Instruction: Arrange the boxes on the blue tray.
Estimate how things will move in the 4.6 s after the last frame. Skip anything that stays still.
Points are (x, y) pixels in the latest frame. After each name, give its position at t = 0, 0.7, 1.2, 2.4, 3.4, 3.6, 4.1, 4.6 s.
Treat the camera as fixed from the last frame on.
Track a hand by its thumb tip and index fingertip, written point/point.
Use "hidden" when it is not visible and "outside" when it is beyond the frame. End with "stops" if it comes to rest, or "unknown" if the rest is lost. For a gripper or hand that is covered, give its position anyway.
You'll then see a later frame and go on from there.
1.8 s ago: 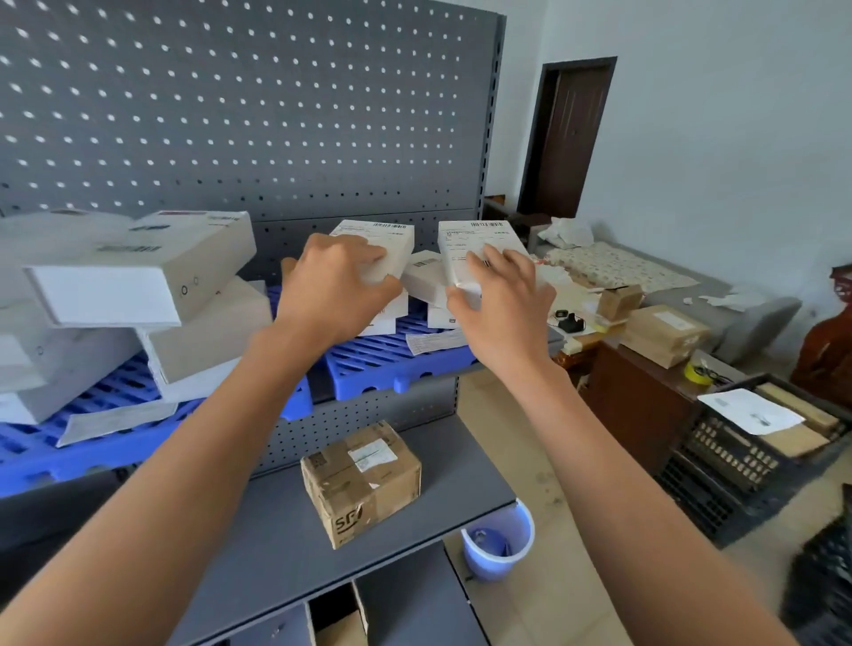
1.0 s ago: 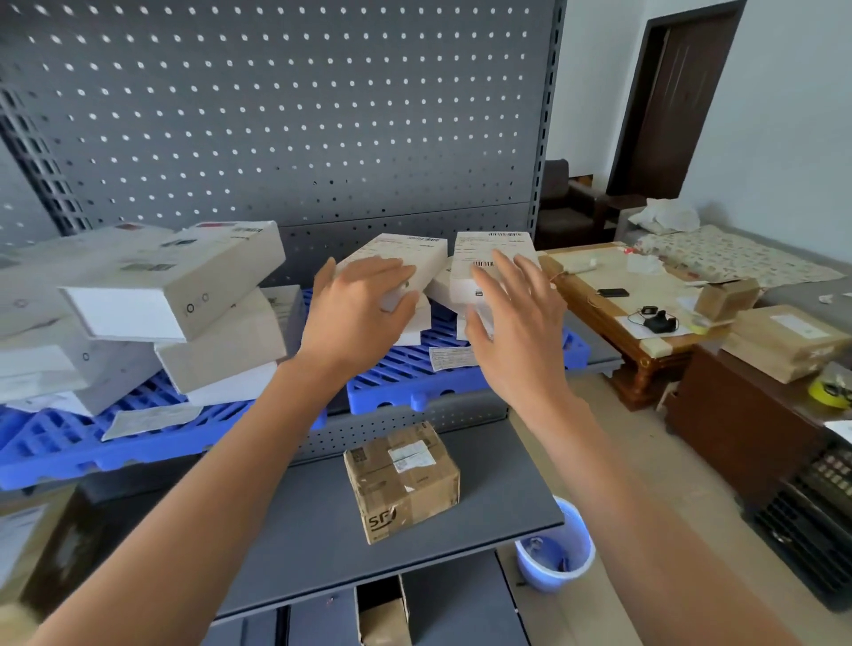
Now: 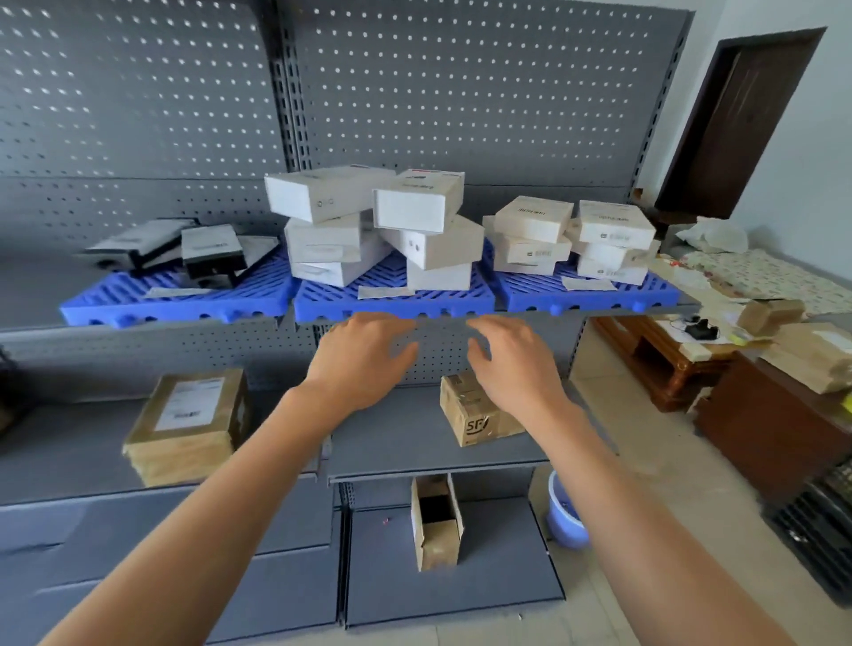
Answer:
black box with white label: (140, 241) (140, 241) (140, 241) (200, 249) (213, 241) (210, 241) (192, 243) (183, 242)
black box with white label: (153, 261) (153, 261) (153, 261) (153, 261) (153, 261) (153, 261) (148, 277) (146, 277)
left hand: (416, 340)/(414, 315) (162, 345)/(171, 325) (117, 277)/(121, 265) (67, 246)/(102, 235) (93, 246)/(123, 232) (99, 248)/(122, 233) (90, 260)/(104, 240) (99, 261)/(106, 239)
right hand: (476, 337)/(472, 316) (223, 332)/(219, 311) (163, 280)/(158, 267) (118, 256)/(135, 249) (132, 256)/(152, 230) (131, 258)/(148, 235) (141, 268)/(146, 242) (137, 265)/(142, 235)

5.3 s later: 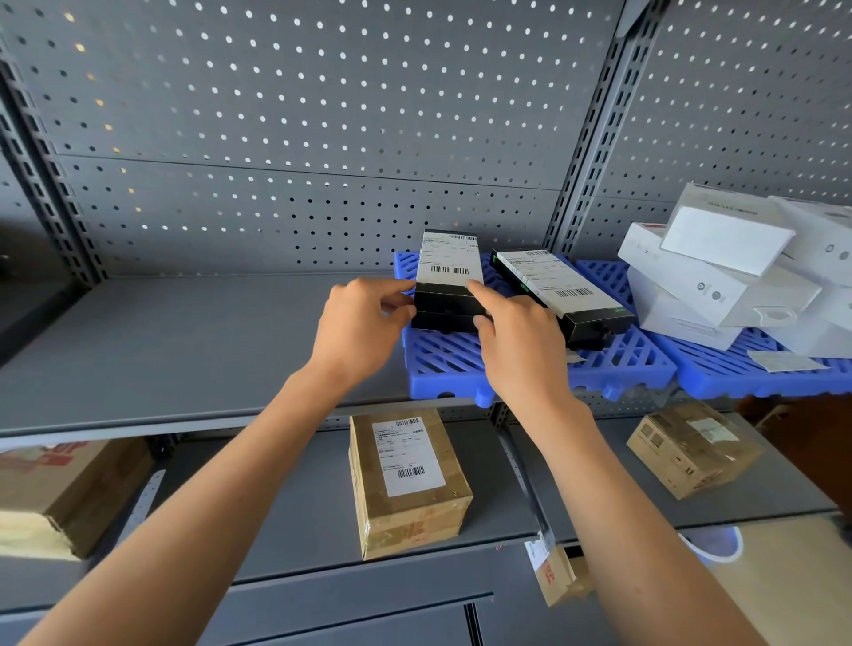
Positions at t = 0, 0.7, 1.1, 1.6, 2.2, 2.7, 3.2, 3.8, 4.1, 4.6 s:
black box with white label: (588, 340) (588, 340) (588, 340) (588, 340) (588, 340) (588, 340) (588, 340) (581, 330) (575, 333) (570, 331)
left hand: (405, 304)/(412, 278) (408, 309)/(412, 284) (414, 310)/(415, 289) (408, 315)/(414, 298) (415, 303)/(406, 282) (525, 298)/(531, 281) (611, 322)/(596, 290) (558, 321)/(557, 289) (544, 318)/(554, 287) (542, 317)/(556, 288)
right hand: (481, 313)/(472, 270) (479, 311)/(480, 272) (482, 314)/(483, 273) (488, 316)/(486, 272) (493, 314)/(486, 286) (587, 305)/(575, 280) (630, 320)/(617, 297) (595, 337)/(598, 295) (599, 337)/(604, 293) (608, 331)/(606, 293)

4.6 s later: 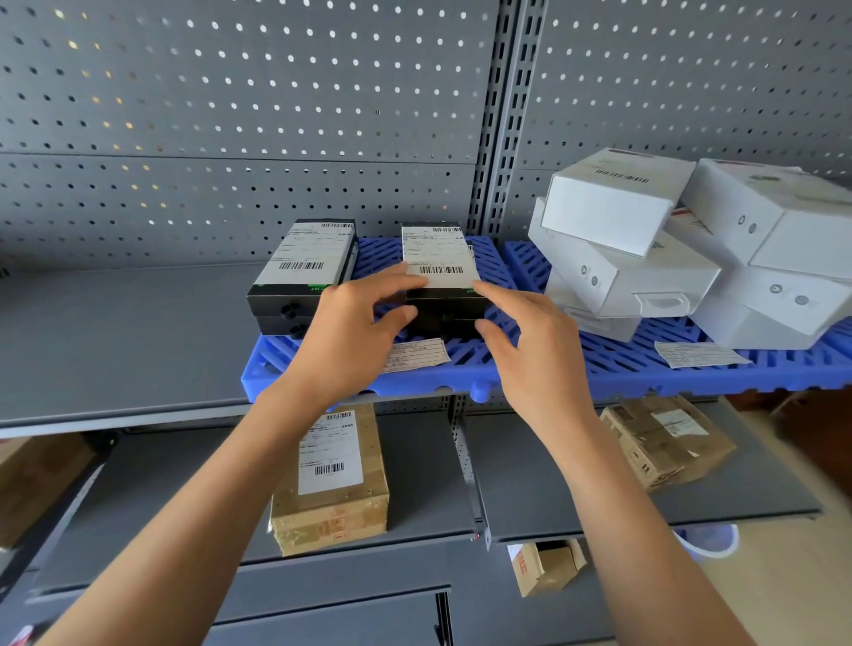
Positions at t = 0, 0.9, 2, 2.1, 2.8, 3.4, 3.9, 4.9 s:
black box with white label: (286, 324) (286, 324) (286, 324) (286, 324) (286, 324) (291, 321) (289, 321) (305, 319)
left hand: (405, 310)/(421, 276) (419, 315)/(425, 272) (408, 300)/(413, 272) (410, 298)/(416, 279) (268, 285)/(273, 261) (284, 318)/(274, 275) (275, 317)/(270, 272) (569, 269)/(567, 192)
right hand: (484, 324)/(481, 280) (490, 315)/(493, 274) (489, 310)/(481, 265) (487, 308)/(471, 270) (350, 300)/(344, 276) (320, 311)/(331, 283) (311, 315)/(324, 281) (655, 293)/(661, 246)

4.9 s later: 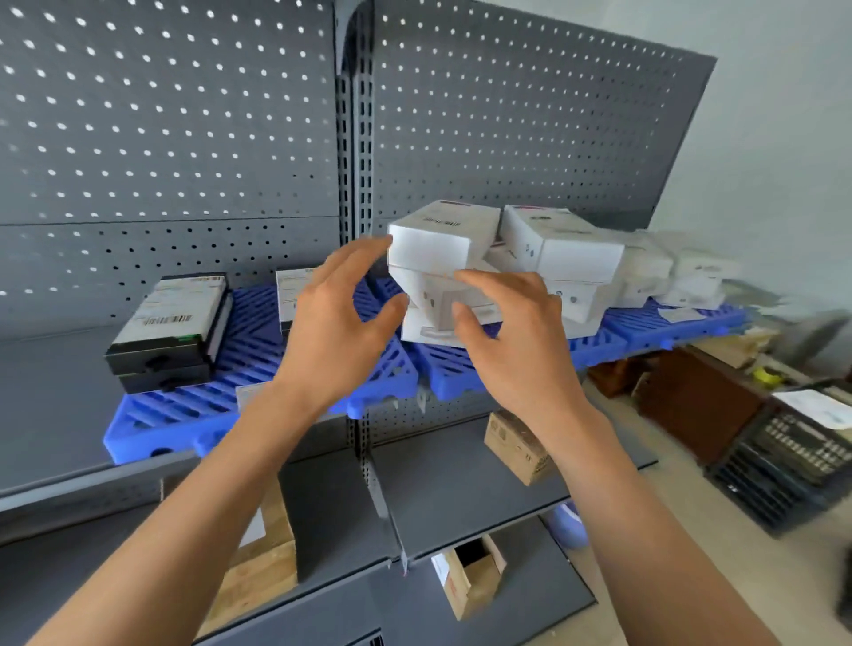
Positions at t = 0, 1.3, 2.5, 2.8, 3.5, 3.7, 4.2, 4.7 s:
large white box with barcode: (443, 236) (456, 240) (462, 244) (463, 244) (458, 244) stops
large white box with hang tab: (442, 286) (460, 301) (464, 304) (463, 303) (460, 306) stops
left hand: (400, 295)/(389, 238) (437, 299)/(423, 251) (439, 297)/(433, 251) (433, 295)/(428, 267) (431, 297)/(421, 273) (427, 292)/(419, 266) (432, 298)/(429, 275) (434, 316)/(421, 281)
right hand: (462, 306)/(461, 272) (494, 299)/(497, 254) (500, 318)/(514, 256) (497, 321)/(522, 254) (489, 327)/(517, 263) (486, 326)/(511, 261) (479, 335)/(500, 270) (486, 340)/(509, 276)

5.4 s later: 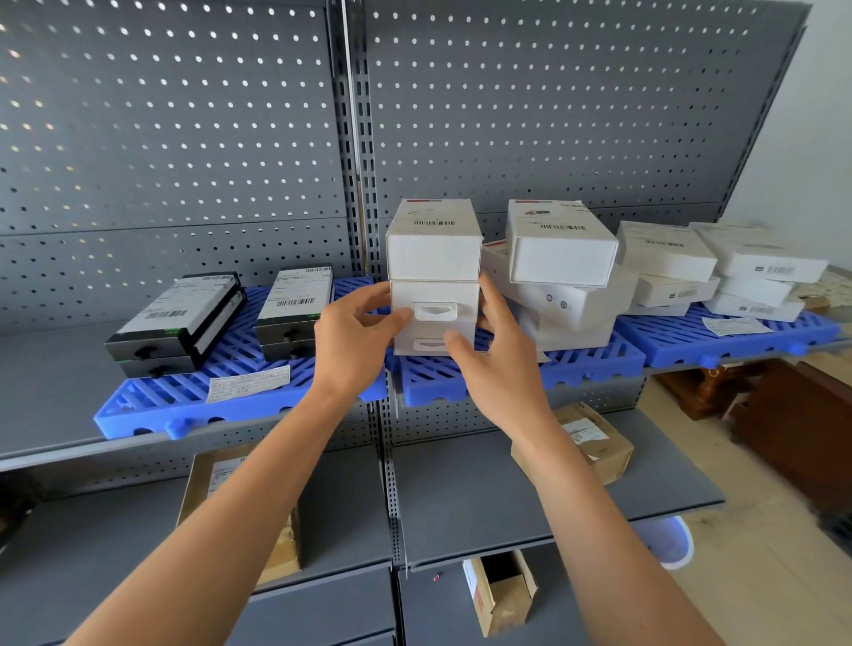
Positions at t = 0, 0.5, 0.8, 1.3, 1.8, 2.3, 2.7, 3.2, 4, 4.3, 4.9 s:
large white box with hang tab: (431, 337) (431, 338) (433, 337) (434, 337) (439, 337) stops
left hand: (402, 310)/(396, 286) (399, 310)/(392, 284) (401, 308)/(395, 284) (396, 318)/(391, 297) (410, 311)/(389, 274) (425, 309)/(395, 261) (429, 319)/(407, 263) (422, 327)/(414, 281) (448, 419)/(448, 383) (497, 400)/(486, 352) (566, 322)/(545, 281)
right hand: (456, 334)/(481, 271) (455, 335)/(479, 273) (453, 338)/(478, 276) (448, 344)/(474, 277) (454, 340)/(498, 273) (448, 328)/(493, 255) (453, 321)/(500, 250) (467, 338)/(497, 272) (530, 445)/(548, 369) (604, 438)/(625, 366) (633, 337)/(645, 280)

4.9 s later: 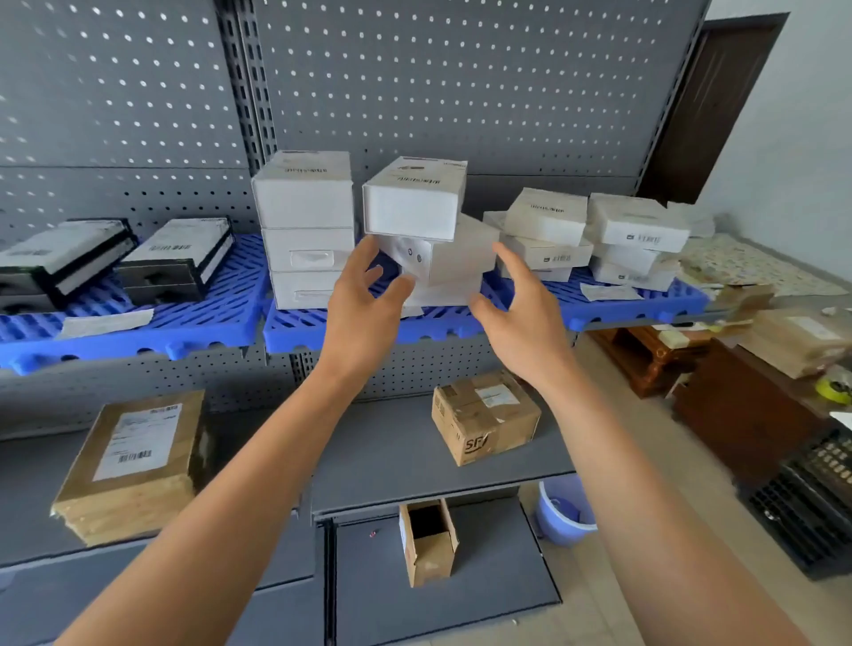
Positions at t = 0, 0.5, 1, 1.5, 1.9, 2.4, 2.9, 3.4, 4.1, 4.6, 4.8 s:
large white box with barcode: (415, 196) (421, 195) (450, 195) (446, 196) (445, 196) (441, 193) (443, 191) (442, 193) (444, 191) stops
left hand: (407, 272)/(390, 231) (408, 258)/(379, 218) (429, 243)/(412, 222) (429, 244)/(412, 226) (413, 243)/(400, 219) (406, 243)/(406, 212) (407, 264)/(402, 221) (404, 292)/(413, 223) (409, 296)/(418, 225) (411, 287)/(404, 217) (413, 281)/(404, 212)
right hand: (477, 291)/(496, 237) (446, 241)/(467, 195) (485, 224)/(474, 206) (483, 225)/(468, 212) (470, 247)/(474, 197) (473, 254)/(478, 194) (495, 278)/(485, 214) (484, 298)/(479, 232) (482, 297)/(477, 235) (481, 292)/(484, 217) (477, 280)/(478, 213)

